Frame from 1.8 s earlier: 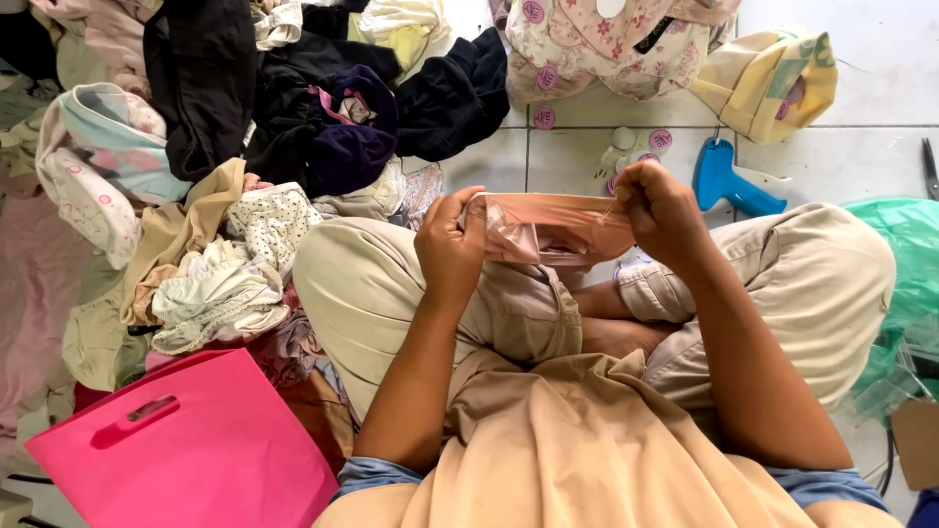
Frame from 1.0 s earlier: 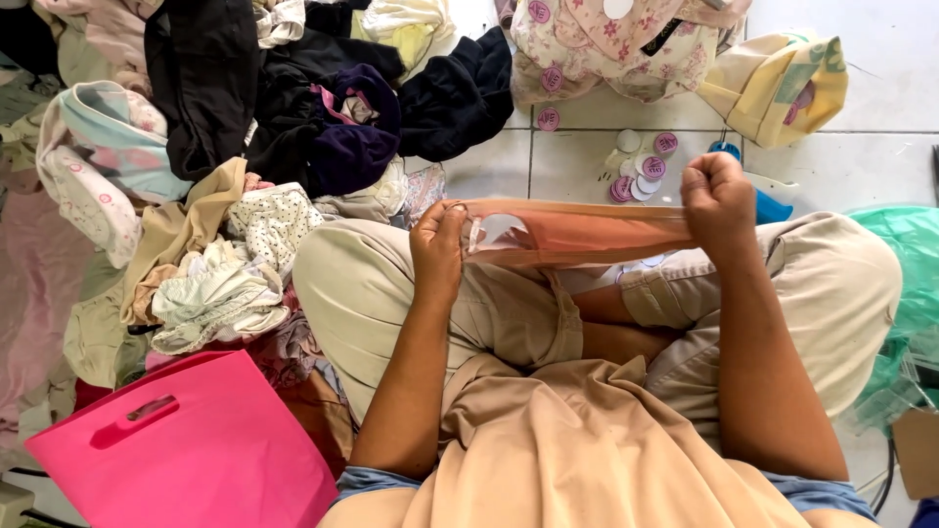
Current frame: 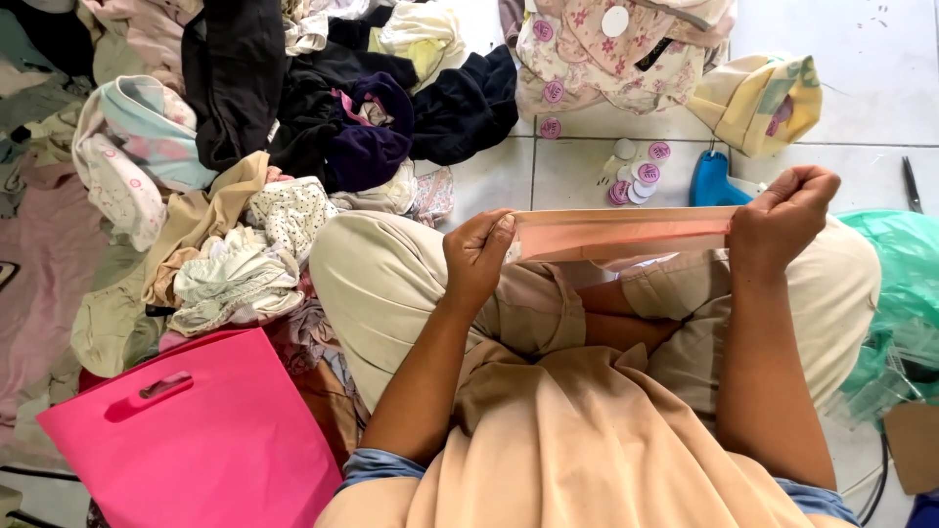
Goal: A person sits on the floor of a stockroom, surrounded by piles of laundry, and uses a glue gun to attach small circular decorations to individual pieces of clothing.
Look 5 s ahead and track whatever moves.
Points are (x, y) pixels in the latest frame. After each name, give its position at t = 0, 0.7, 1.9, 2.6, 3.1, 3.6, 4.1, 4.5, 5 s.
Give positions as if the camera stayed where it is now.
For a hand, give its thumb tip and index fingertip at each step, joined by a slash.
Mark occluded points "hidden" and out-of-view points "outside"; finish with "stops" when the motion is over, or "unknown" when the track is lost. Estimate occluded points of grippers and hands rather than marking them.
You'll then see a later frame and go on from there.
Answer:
peach pink underwear: (619, 238) (616, 242) (564, 260) (565, 260) (564, 264) (557, 271) (558, 269) (559, 269) (558, 253)
left hand: (510, 224)/(518, 214) (515, 224)/(524, 215) (550, 242)/(552, 241) (557, 233)/(553, 234) (559, 239)/(556, 236) (557, 240)/(562, 239) (554, 243)/(560, 247) (563, 245)/(562, 246) (570, 270)/(565, 262)
right hand: (795, 178)/(791, 176) (764, 177)/(763, 178) (588, 256)/(581, 262) (591, 250)/(576, 253) (581, 236)/(581, 236) (567, 243)/(574, 237) (559, 256)/(568, 246) (568, 253)/(575, 245) (579, 259)/(577, 253)

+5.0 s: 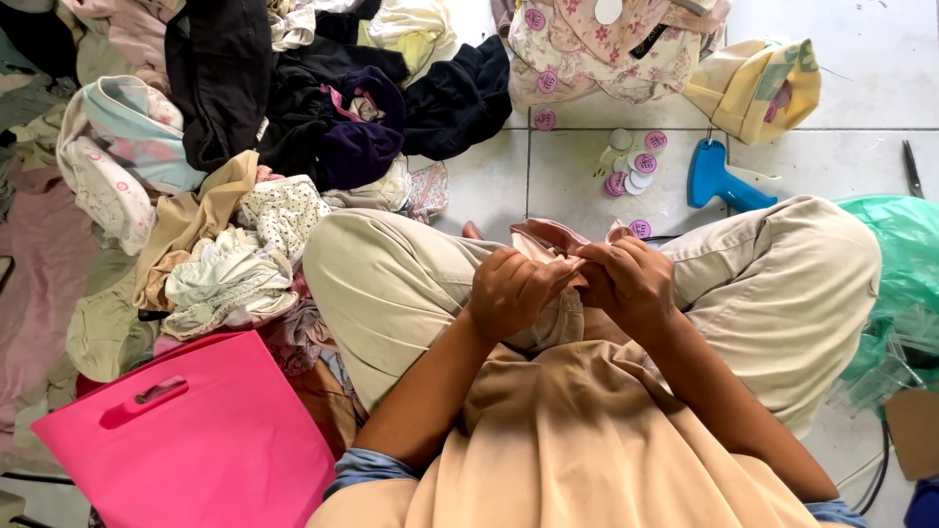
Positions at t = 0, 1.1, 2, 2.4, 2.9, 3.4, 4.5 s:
left hand: (571, 266)/(565, 258) (580, 284)/(575, 275) (558, 242)/(569, 254) (546, 227)/(563, 243) (545, 239)/(561, 254) (544, 246)/(536, 237) (504, 211)/(509, 215)
right hand: (579, 254)/(577, 249) (589, 266)/(585, 257) (572, 246)/(581, 232) (577, 240)/(577, 240) (586, 175)/(588, 172) (568, 186)/(565, 188) (573, 183)/(568, 188)

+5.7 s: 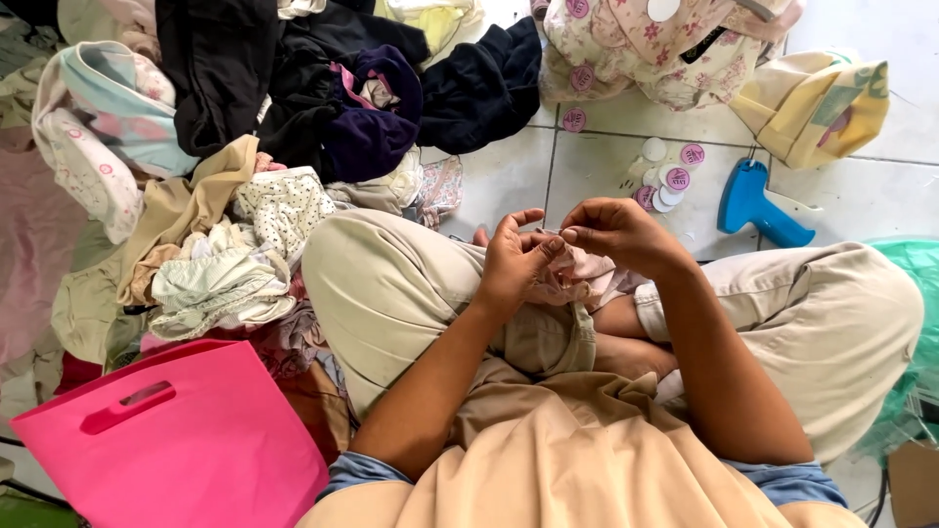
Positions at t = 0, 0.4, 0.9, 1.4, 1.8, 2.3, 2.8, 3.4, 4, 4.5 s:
peach pink underwear: (575, 273) (565, 267) (570, 269) (599, 262) (588, 275) (592, 292) (587, 292) (592, 292) (612, 275) (611, 278)
blue tagging gun: (754, 204) (754, 204) (754, 204) (754, 204) (754, 204) (754, 204) (754, 204) (754, 204) (744, 188) (779, 174)
left hand: (562, 239)/(541, 215) (523, 225)/(526, 230) (534, 222)/(542, 230) (572, 267)/(559, 229) (552, 255)/(557, 259) (554, 255)/(565, 262) (571, 264)/(574, 275) (580, 274)/(584, 285) (575, 266)/(578, 271) (584, 269)/(594, 269)
right hand: (565, 237)/(563, 235) (578, 181)/(576, 183) (587, 196)/(581, 198) (632, 251)/(633, 259) (632, 251)/(629, 247) (630, 262)/(622, 263) (592, 295)/(600, 279) (621, 284)/(611, 282) (751, 233)/(776, 192) (766, 208)/(792, 168)

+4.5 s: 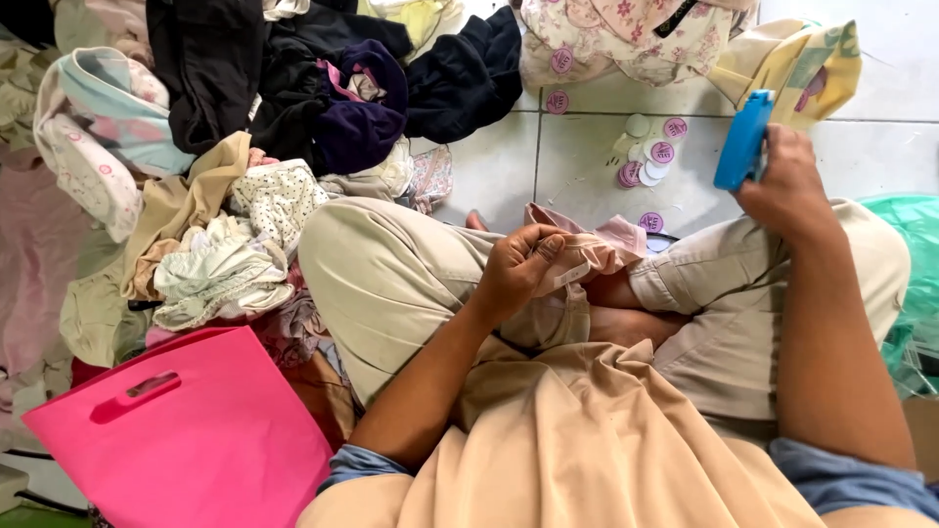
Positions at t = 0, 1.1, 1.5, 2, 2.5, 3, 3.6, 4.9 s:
blue tagging gun: (745, 144) (628, 327) (624, 315) (614, 311) (614, 315) (634, 302) (609, 309) (616, 299)
left hand: (560, 245)/(570, 244) (558, 239)/(573, 244) (558, 240)/(571, 247) (571, 256)/(580, 251) (578, 264)/(576, 256) (573, 272)/(572, 261) (569, 260)/(574, 257) (566, 258)/(571, 250)
right hand: (738, 180)/(760, 139) (612, 354)/(611, 306) (607, 340)/(609, 289) (601, 328)/(617, 278) (599, 331)/(614, 286) (616, 330)/(611, 313) (604, 319)/(612, 277) (581, 310)/(600, 287)

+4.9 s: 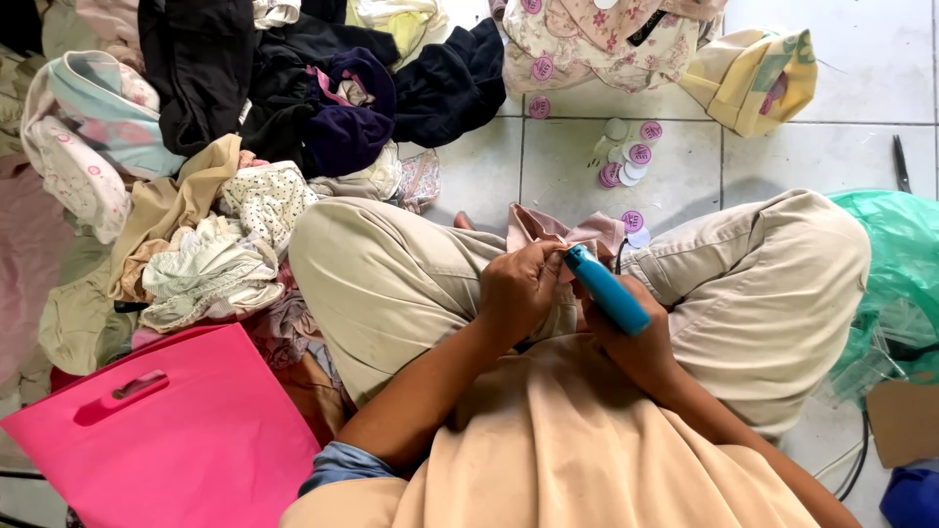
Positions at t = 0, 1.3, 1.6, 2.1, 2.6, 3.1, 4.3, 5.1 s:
blue tagging gun: (607, 289) (614, 289) (608, 299) (605, 304) (671, 247) (618, 302) (603, 306) (609, 278)
left hand: (558, 251)/(562, 243) (548, 244)/(559, 243) (549, 246)/(555, 240) (539, 236)/(551, 231) (536, 237)/(548, 235) (542, 237)/(548, 226) (541, 234)/(549, 230) (550, 238)/(558, 239)
right hand: (573, 303)/(591, 281) (592, 316)/(600, 288) (585, 318)/(603, 271) (584, 329)/(599, 278) (665, 268)/(683, 224) (627, 318)/(618, 266) (619, 310)/(599, 267) (587, 305)/(591, 268)

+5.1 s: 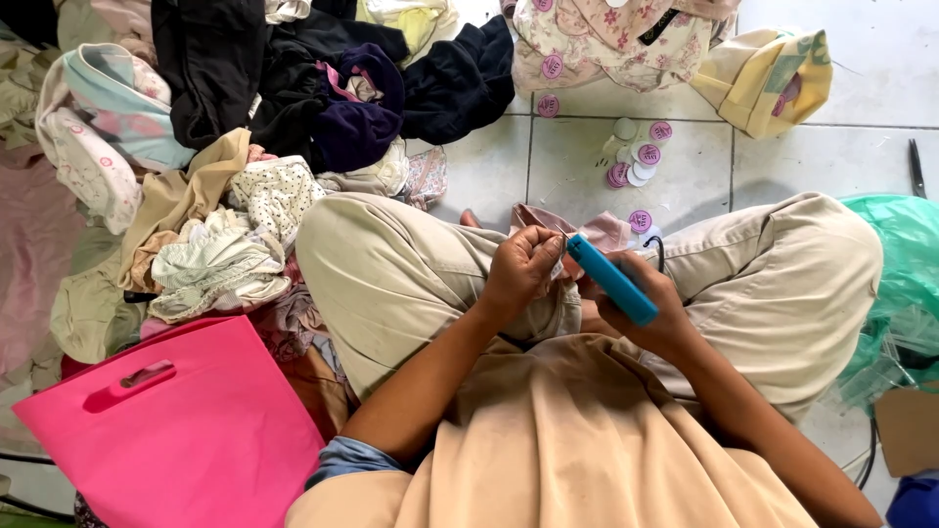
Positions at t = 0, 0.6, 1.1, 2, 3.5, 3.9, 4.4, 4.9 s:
blue tagging gun: (612, 279) (619, 269) (614, 268) (619, 314) (613, 306) (607, 305) (619, 289) (618, 286)
left hand: (553, 239)/(562, 240) (572, 243)/(570, 238) (572, 248)/(566, 247) (553, 230)/(558, 250) (571, 263)/(568, 245) (567, 249)/(564, 245) (556, 245)/(566, 248) (563, 258)/(564, 251)
right hand: (590, 305)/(593, 269) (594, 298)/(598, 270) (597, 296)/(603, 266) (607, 329)/(612, 277) (593, 320)/(612, 272) (591, 318)/(606, 271) (600, 316)/(602, 272) (590, 319)/(597, 294)

